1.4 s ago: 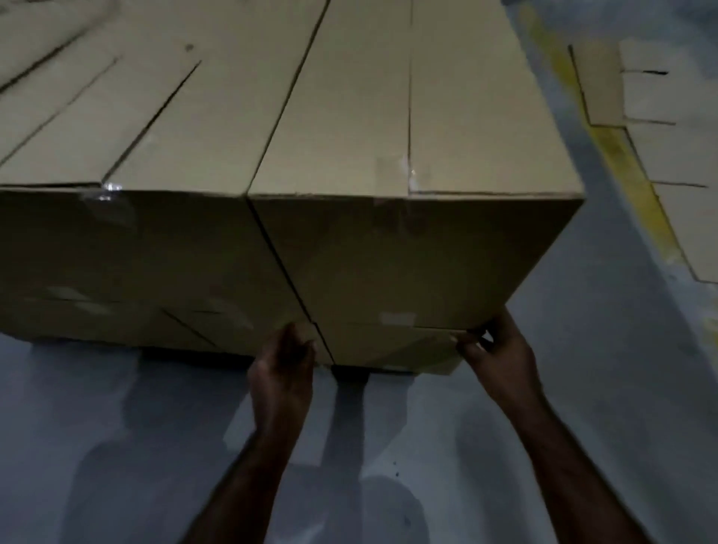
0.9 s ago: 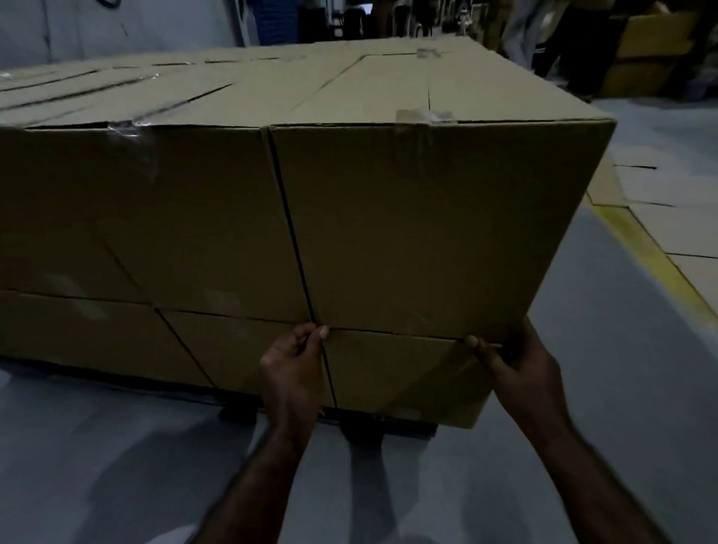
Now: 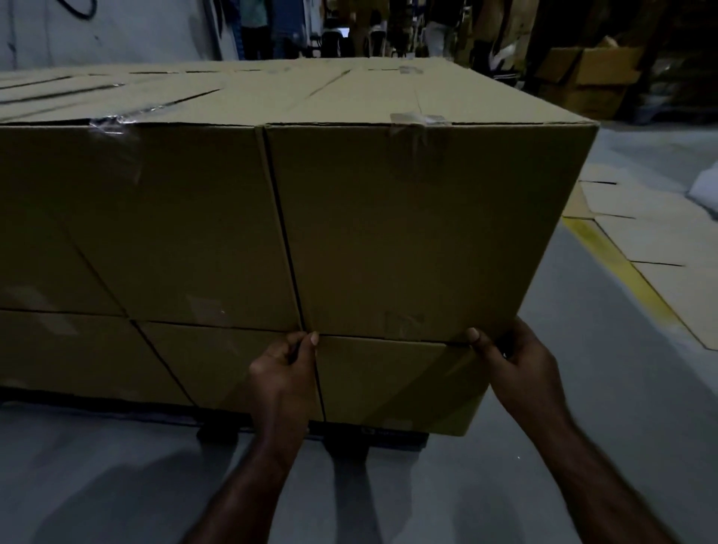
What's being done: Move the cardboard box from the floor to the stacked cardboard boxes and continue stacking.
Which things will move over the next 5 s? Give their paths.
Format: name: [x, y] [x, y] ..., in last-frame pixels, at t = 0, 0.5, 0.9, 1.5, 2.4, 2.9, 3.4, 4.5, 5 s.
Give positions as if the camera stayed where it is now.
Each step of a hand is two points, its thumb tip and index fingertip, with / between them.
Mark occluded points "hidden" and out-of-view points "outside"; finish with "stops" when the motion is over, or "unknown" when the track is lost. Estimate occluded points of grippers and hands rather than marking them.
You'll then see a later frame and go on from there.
taped brown cardboard box: [417, 202] [425, 203] [426, 202] [407, 206] [399, 177] [399, 177] [401, 166] hidden hidden
left hand: [311, 334]/[316, 337] [311, 334]/[312, 340] [310, 333]/[312, 342] [366, 324]/[360, 332] [412, 211]/[411, 210] outside/[443, 4] [379, 63]/[350, 67] unknown
right hand: [474, 331]/[487, 303] [462, 344]/[487, 305] [463, 343]/[485, 307] [479, 339]/[487, 292] [584, 189]/[539, 205] outside/[540, 56] [470, 63]/[487, 67] unknown

